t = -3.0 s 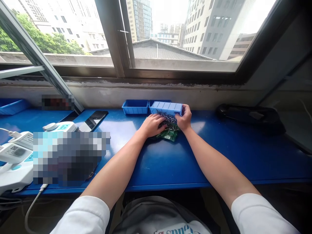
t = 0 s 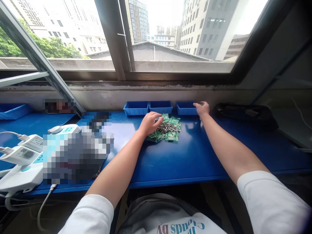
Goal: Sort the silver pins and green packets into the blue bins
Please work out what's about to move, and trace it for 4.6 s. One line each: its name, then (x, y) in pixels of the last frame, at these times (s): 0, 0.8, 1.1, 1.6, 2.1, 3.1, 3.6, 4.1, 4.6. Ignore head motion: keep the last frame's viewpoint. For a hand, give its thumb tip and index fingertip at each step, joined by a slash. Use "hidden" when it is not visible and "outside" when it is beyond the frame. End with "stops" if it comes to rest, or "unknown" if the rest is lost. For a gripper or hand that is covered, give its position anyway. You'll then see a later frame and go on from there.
left hand: (163, 118)/(163, 117) (142, 146)/(138, 144) (158, 121)/(154, 124) (162, 124)/(160, 114) (164, 138)/(162, 115) (161, 128)/(162, 117) (162, 124)/(161, 117) (162, 125)/(159, 119) (163, 129)/(162, 117)

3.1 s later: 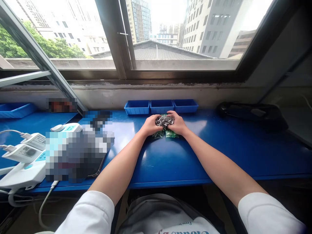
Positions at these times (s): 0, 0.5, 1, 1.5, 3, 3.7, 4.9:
left hand: (162, 127)/(163, 116) (163, 123)/(162, 116) (162, 124)/(160, 118) (164, 128)/(163, 116) (161, 125)/(162, 118) (153, 115)/(153, 112) (162, 122)/(160, 120)

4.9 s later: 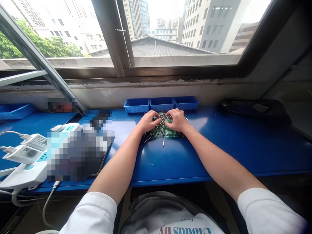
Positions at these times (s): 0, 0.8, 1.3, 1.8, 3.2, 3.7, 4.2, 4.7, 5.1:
left hand: (162, 120)/(160, 118) (160, 124)/(162, 113) (158, 117)/(155, 118) (164, 126)/(158, 114) (162, 122)/(161, 116) (159, 121)/(155, 112) (166, 131)/(164, 115) (159, 124)/(162, 118) (157, 118)/(159, 111)
right hand: (165, 123)/(166, 116) (165, 125)/(161, 114) (167, 119)/(167, 116) (161, 131)/(160, 115) (170, 116)/(165, 115) (168, 121)/(168, 110) (166, 127)/(163, 114) (167, 122)/(161, 117) (170, 113)/(168, 109)

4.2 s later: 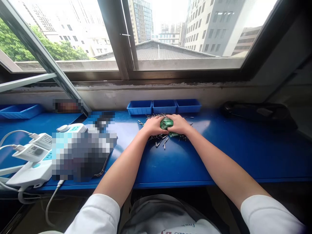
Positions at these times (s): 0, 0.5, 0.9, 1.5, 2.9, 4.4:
left hand: (169, 133)/(166, 118) (162, 126)/(165, 120) (159, 120)/(161, 113) (155, 118)/(154, 113) (154, 113)/(149, 117) (154, 118)/(150, 116)
right hand: (168, 130)/(165, 117) (170, 124)/(163, 119) (173, 116)/(171, 112) (165, 126)/(165, 118) (180, 110)/(178, 117) (170, 116)/(172, 115)

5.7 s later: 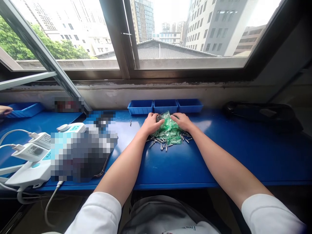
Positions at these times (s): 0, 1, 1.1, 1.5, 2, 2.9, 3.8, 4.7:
left hand: (164, 120)/(159, 114) (166, 142)/(156, 118) (166, 141)/(156, 117) (141, 116)/(130, 118) (160, 112)/(154, 120) (157, 143)/(149, 116) (167, 143)/(162, 116) (161, 114)/(156, 114)
right hand: (171, 116)/(171, 114) (167, 141)/(171, 118) (168, 139)/(172, 117) (177, 116)/(182, 109) (172, 115)/(173, 113) (185, 150)/(184, 119) (172, 123)/(172, 109) (168, 115)/(176, 120)

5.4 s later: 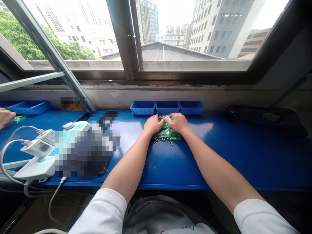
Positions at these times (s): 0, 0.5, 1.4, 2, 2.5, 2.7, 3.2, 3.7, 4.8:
small green packet: hidden hidden (182, 109) (167, 116) (168, 112) (168, 110) (164, 107) hidden hidden
left hand: (164, 118)/(159, 116) (164, 112)/(160, 113) (169, 122)/(165, 120) (161, 118)/(167, 113) (167, 116)/(167, 111) (168, 116)/(164, 106) (163, 110)/(161, 109) unknown
right hand: (165, 118)/(169, 119) (170, 113)/(171, 118) (182, 106)/(186, 111) (169, 118)/(171, 118) (169, 114)/(172, 114) (170, 113)/(172, 112) (171, 111)/(174, 107) (171, 114)/(172, 109) (171, 115)/(171, 117)

